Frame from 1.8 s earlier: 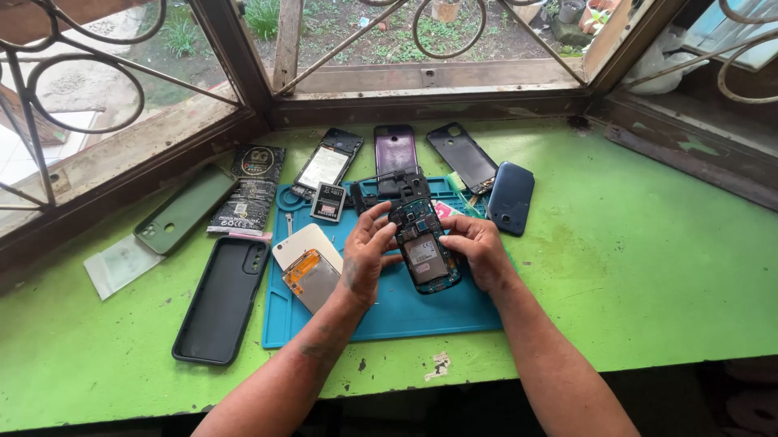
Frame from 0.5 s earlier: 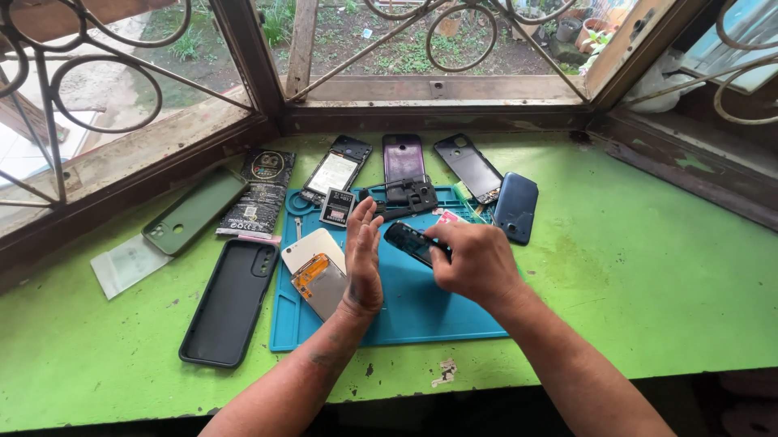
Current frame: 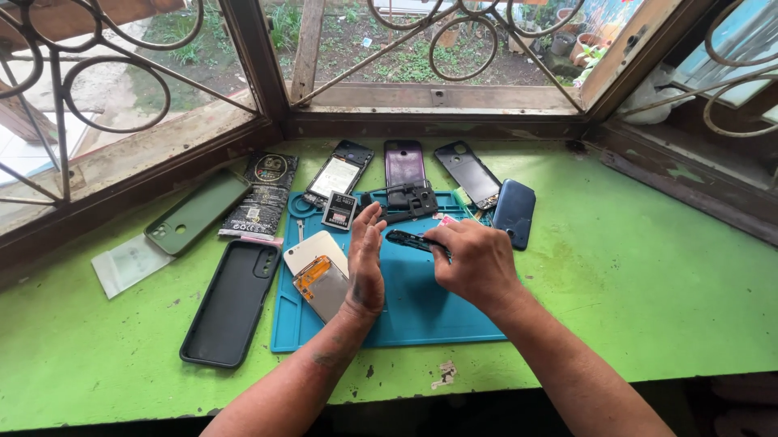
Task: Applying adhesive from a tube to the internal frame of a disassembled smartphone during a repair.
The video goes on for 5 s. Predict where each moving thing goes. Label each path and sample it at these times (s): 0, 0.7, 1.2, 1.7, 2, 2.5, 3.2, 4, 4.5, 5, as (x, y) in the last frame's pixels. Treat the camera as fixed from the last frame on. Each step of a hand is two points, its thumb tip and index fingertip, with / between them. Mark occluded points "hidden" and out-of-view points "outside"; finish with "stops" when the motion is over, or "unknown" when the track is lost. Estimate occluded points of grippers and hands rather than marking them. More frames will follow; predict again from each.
smartphone internal frame: (421, 244) (424, 273) stops
left hand: (371, 231)/(376, 204) (358, 230)/(358, 199) (364, 232)/(359, 201) (368, 233)/(374, 204) (379, 240)/(409, 223) (384, 233)/(418, 223) (417, 229)/(420, 226) (398, 216)/(401, 227) (400, 221)/(402, 224) (404, 229)/(406, 225)
right hand: (434, 246)/(428, 238) (428, 286)/(422, 284) (430, 299)/(422, 291) (446, 266)/(441, 258) (464, 208)/(451, 210) (461, 219)/(455, 214) (455, 218)/(440, 234) (463, 224)/(450, 213) (459, 222)/(442, 223) (453, 226)/(440, 213)

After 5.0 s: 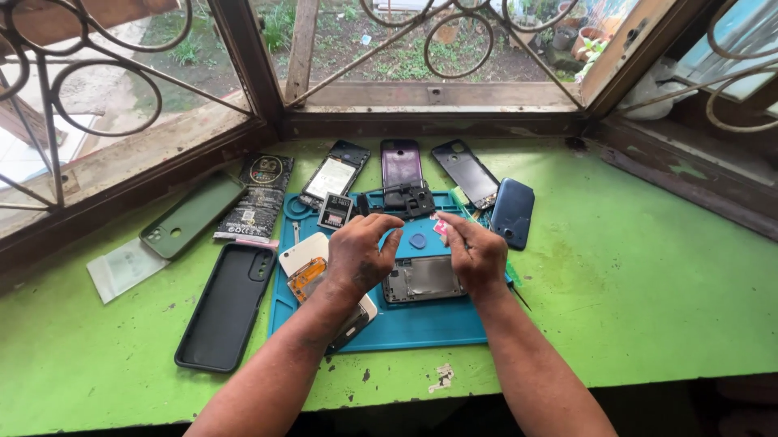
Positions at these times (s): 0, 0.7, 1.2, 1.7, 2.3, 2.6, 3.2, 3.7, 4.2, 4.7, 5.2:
left hand: (401, 229)/(403, 225) (405, 234)/(405, 226) (406, 237)/(404, 226) (405, 237)/(403, 226) (406, 240)/(404, 228) stops

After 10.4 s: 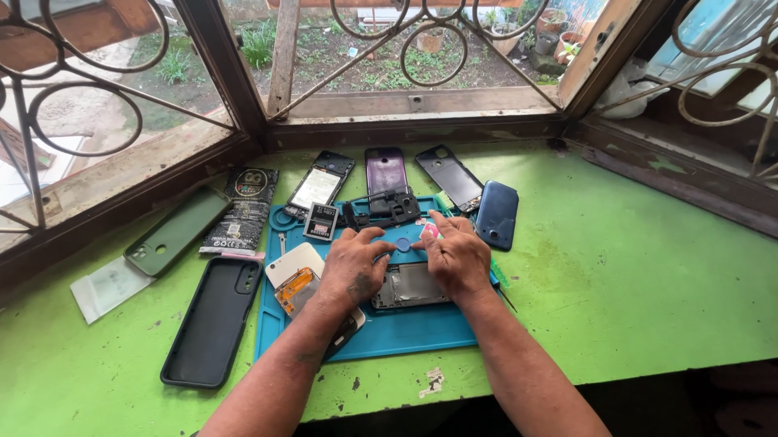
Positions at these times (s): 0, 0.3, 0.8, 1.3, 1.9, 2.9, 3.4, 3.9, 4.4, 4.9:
right hand: (427, 232)/(415, 238) (425, 235)/(414, 240) (432, 228)/(422, 225) (436, 229)/(420, 236) (437, 230)/(421, 236) (466, 221)/(441, 221) (466, 220)/(442, 220) (466, 220)/(441, 222) (479, 217)/(447, 218) (486, 219)/(452, 218)

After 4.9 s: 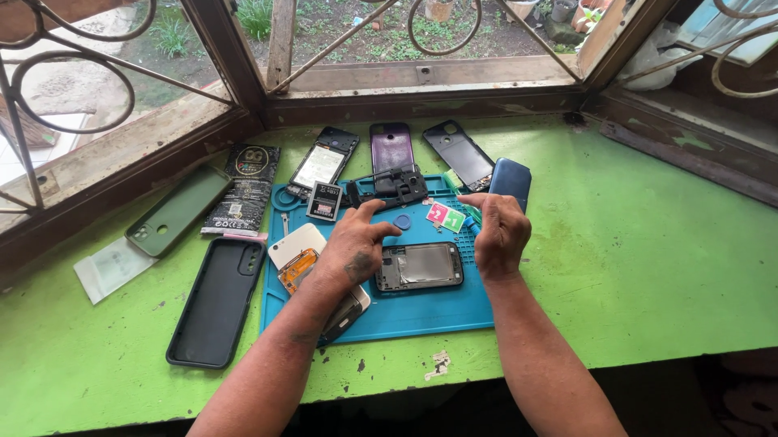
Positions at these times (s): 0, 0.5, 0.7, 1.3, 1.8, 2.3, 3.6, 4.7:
left hand: (377, 238)/(397, 237) (374, 232)/(391, 229) (374, 227)/(387, 225) (381, 230)/(385, 231) (392, 224)/(383, 238) (394, 234)/(384, 241) (298, 175)/(299, 177) (296, 177)/(301, 182)
right hand: (497, 198)/(461, 198) (495, 198)/(459, 197) (484, 199)/(452, 202) (415, 230)/(413, 229) (453, 209)/(434, 223) (426, 225)/(428, 232) (323, 325)/(319, 292) (323, 346)/(302, 315)

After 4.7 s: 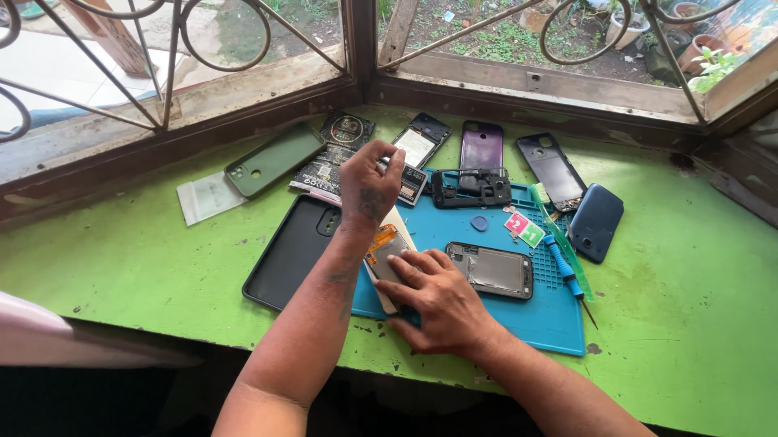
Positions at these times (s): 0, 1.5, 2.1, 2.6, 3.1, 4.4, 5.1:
phone screen with orange flex cable: (390, 263) (492, 209) (480, 203) (469, 211) (462, 211) (326, 219) (395, 202)
adhesive tube: hidden hidden (651, 284) (651, 284) (651, 284) (507, 179) (585, 196)
left hand: (398, 154)/(401, 160) (446, 184)/(444, 167) (459, 196)/(462, 201) (451, 195)/(455, 196) (446, 195)/(450, 195) (317, 216)/(300, 196) (408, 214)/(411, 209)
right hand: (388, 321)/(376, 286) (519, 226)/(528, 191) (496, 229)/(504, 196) (485, 231)/(488, 209) (574, 217)/(581, 198) (503, 187)/(498, 153) (568, 202)/(577, 178)

